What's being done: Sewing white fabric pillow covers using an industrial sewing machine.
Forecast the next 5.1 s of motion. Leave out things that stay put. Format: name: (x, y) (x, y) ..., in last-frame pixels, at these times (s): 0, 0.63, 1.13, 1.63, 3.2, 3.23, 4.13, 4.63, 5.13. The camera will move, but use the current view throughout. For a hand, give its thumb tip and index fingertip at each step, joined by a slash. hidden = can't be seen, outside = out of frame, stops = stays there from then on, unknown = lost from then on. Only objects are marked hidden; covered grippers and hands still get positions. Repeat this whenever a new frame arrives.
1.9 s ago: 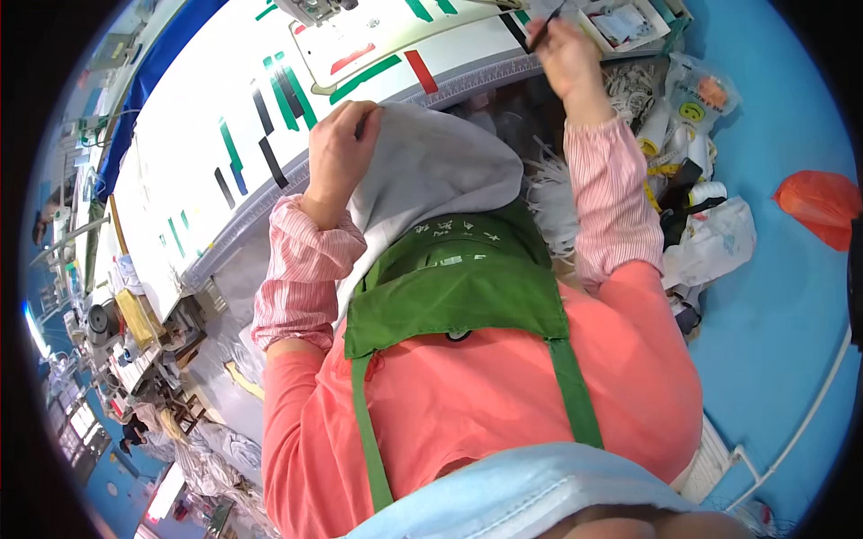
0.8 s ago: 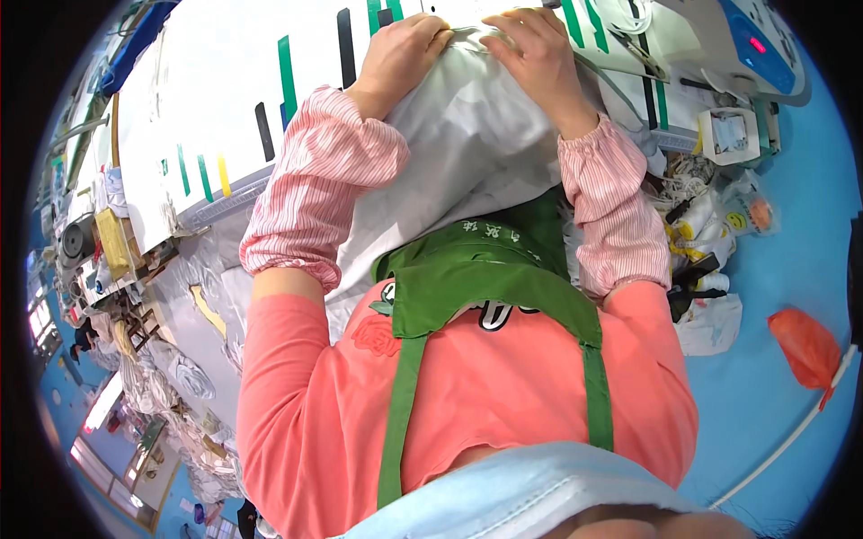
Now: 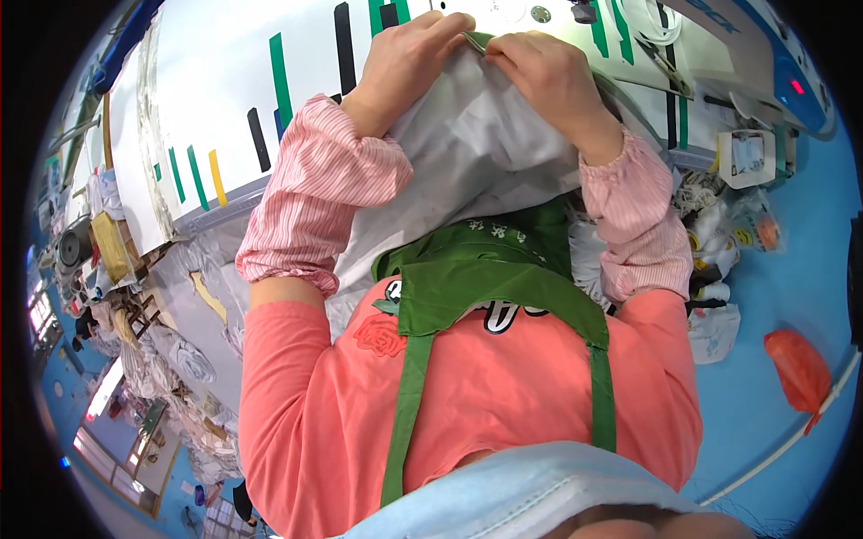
white fabric pillow cover: (465, 146) (479, 146) (480, 130) (479, 123) (505, 212) (499, 198) (490, 123) (495, 117) (490, 125)
left hand: (462, 39)/(465, 27) (461, 40)/(474, 36) (469, 22)/(463, 18) (464, 16)/(458, 10) (470, 193)/(482, 188) (472, 161)/(482, 155) (461, 1)/(446, 1) outside outside
right hand: (495, 57)/(494, 46) (505, 41)/(519, 48) (509, 14)/(517, 3) (529, 25)/(508, 26) (543, 198)/(544, 197) (543, 166)/(544, 164) (523, 13)/outside (540, 4)/outside (553, 6)/(558, 6)

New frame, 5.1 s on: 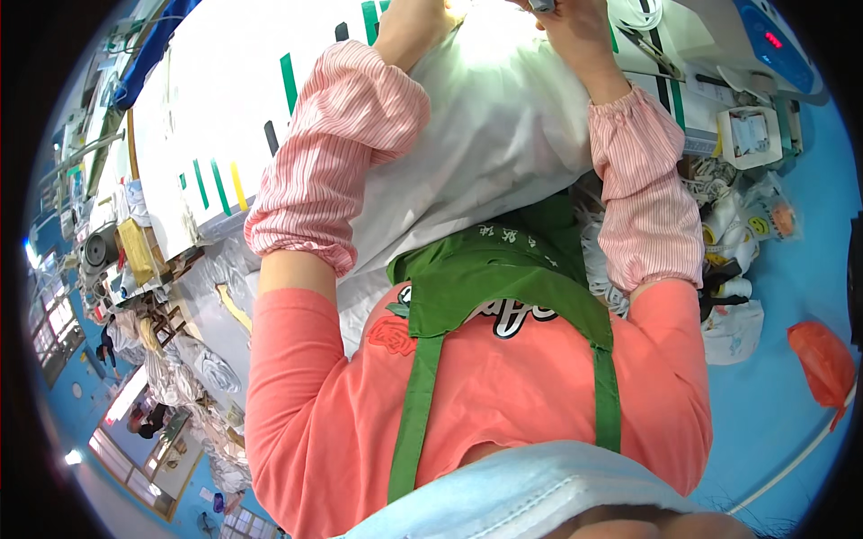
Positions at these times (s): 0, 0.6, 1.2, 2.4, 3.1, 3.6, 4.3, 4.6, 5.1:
white fabric pillow cover: (492, 128) (487, 135) (488, 125) (481, 146) (449, 138) (318, 116) (321, 77) (320, 79) (310, 74)
left hand: (449, 10)/(437, 11) (456, 15)/(442, 20) (446, 2)/(434, 2) (398, 288)/(399, 252) (311, 307)/(308, 298) unknown
right hand: (538, 7)/(542, 6) (511, 42)/(490, 31) (500, 21)/(476, 6) (566, 73)/(550, 64) (598, 82)/(570, 73) (480, 121)/(470, 109) (495, 160)/(486, 148) (490, 176)/(482, 169) (492, 182)/(484, 175)

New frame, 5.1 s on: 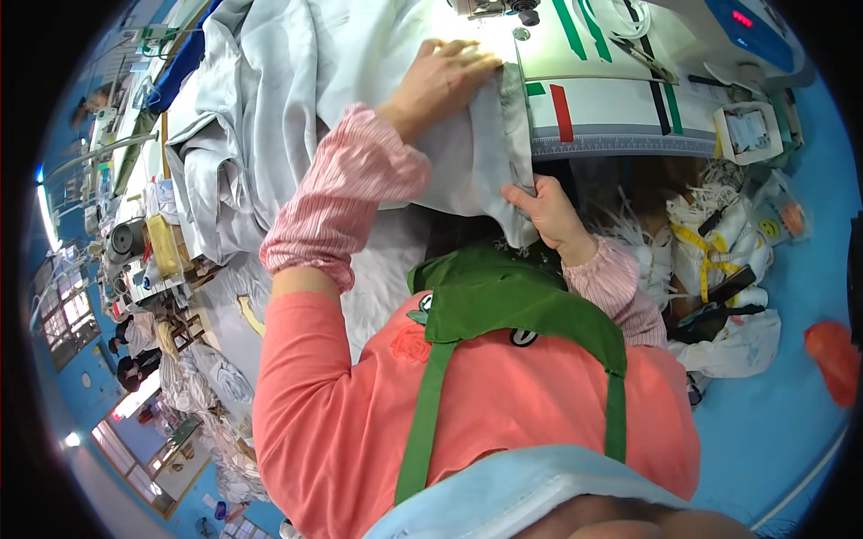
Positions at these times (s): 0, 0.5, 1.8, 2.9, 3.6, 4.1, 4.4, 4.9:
white fabric pillow cover: (337, 88) (363, 108) (379, 197) (385, 200) (380, 183) (388, 182) (375, 166) (359, 124)
left hand: (483, 76)/(498, 55) (304, 97)/(292, 78) (509, 224)/(521, 218) (513, 240)/(518, 240) (518, 240)/(528, 233) (529, 246)/(540, 235) (361, 222)/(356, 209) (486, 125)/(497, 97)
right hand: (503, 190)/(496, 185) (496, 199)/(489, 194) (545, 192)/(519, 207) (514, 237)/(506, 238) (519, 244)/(516, 250) (539, 200)/(523, 194) (533, 202)/(520, 193) (524, 202)/(515, 188)

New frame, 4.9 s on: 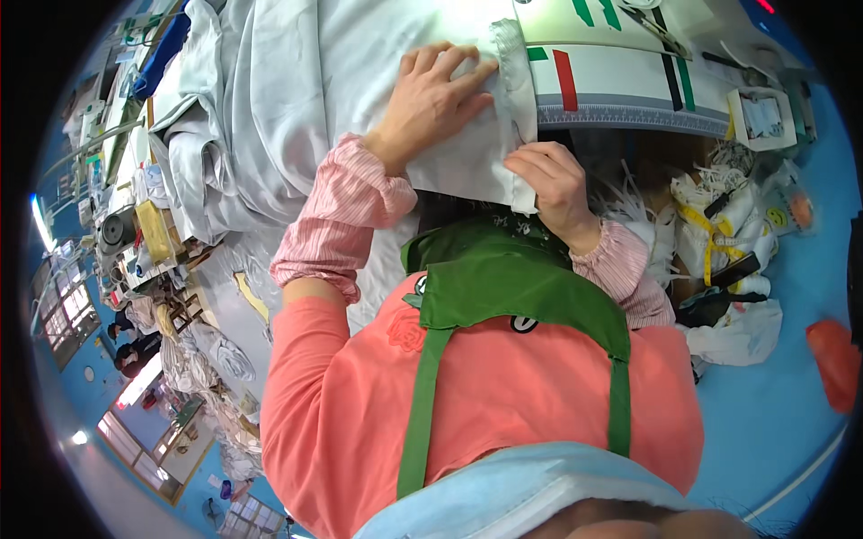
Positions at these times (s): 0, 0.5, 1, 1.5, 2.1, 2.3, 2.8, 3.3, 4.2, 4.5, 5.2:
white fabric pillow cover: (344, 94) (378, 84) (383, 53) (376, 45) (300, 77) (298, 70) (281, 47) (270, 45) (253, 52) (283, 58) (295, 75)
left hand: (482, 93)/(495, 63) (460, 27)/(460, 6) outside outside (474, 60)/(489, 47) (474, 60)/(488, 46) (470, 40)/(479, 31) (462, 10)/outside outside (394, 71)/(393, 65) (497, 49)/(490, 18)
right hand: (524, 174)/(514, 160) (520, 113)/(506, 97) (509, 59)/(488, 42) (506, 55)/(481, 39) (553, 64)/(548, 48) (517, 62)/(500, 46) (514, 36)/(502, 27) (508, 8)/(490, 1) outside (451, 139)/(412, 94) (512, 147)/(504, 139)

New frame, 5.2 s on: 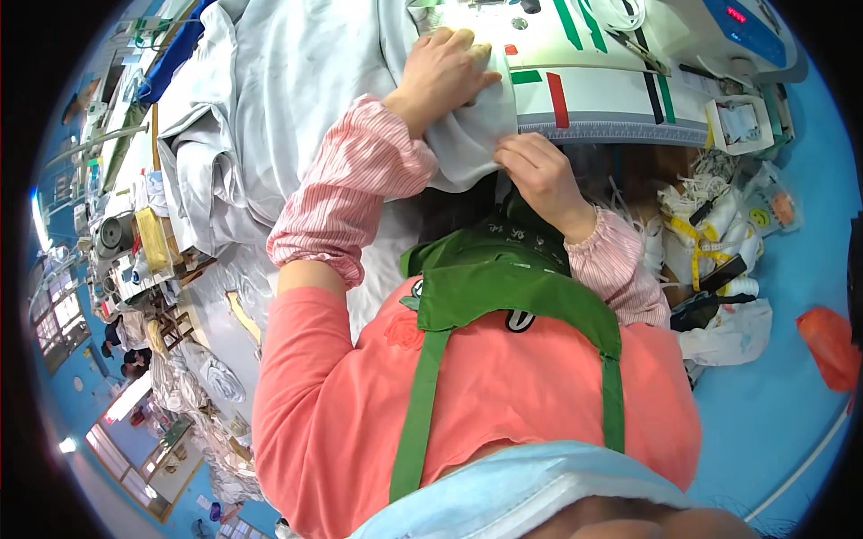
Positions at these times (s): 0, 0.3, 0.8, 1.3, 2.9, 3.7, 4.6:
white fabric pillow cover: (317, 88) (328, 75) (321, 75) (322, 83) (312, 83) (299, 88) (349, 114)
left hand: (494, 72)/(488, 44) (488, 72)/(483, 45) (484, 70)/(479, 42) (562, 59)/(575, 35) (450, 24)/(430, 26) (436, 17)/(423, 19) (318, 49)/(304, 34)
right hand: (509, 163)/(501, 156) (539, 88)/(529, 79) outside (571, 62)/(568, 58) (522, 37)/(544, 13) (512, 13)/(514, 1) (490, 36)/(478, 39)

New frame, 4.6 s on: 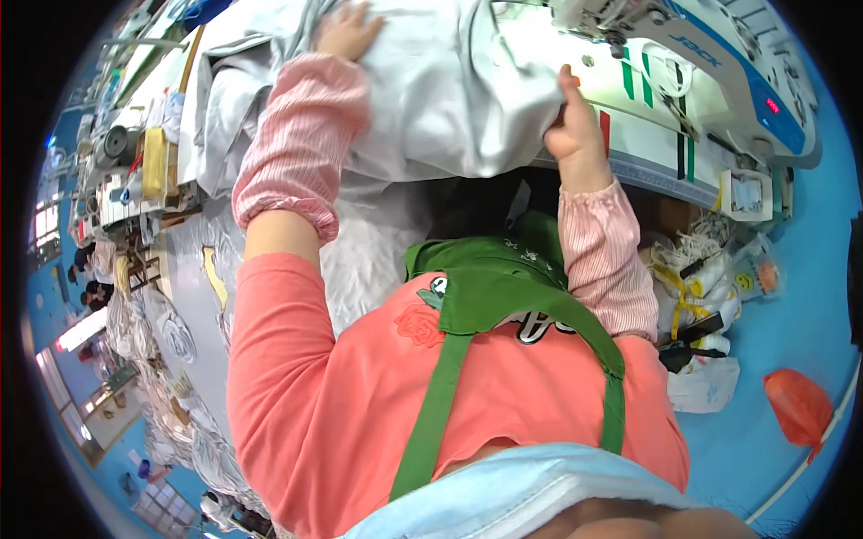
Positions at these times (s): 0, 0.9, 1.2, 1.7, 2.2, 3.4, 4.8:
white fabric pillow cover: (405, 94) (402, 215) (393, 247) (406, 154) (473, 116) (452, 79) (381, 176)
left hand: (380, 26)/(371, 7) (362, 53)/(359, 28) (448, 338)/(454, 340) (529, 143)/(544, 105) (528, 61)/(531, 39) outside (327, 76)/(329, 56)
right hand: (556, 64)/(539, 63) (442, 372)/(429, 352) (462, 383)/(446, 358) (525, 283)/(515, 278) (545, 231)/(540, 220) (553, 81)/(544, 72) (411, 195)/(424, 185)

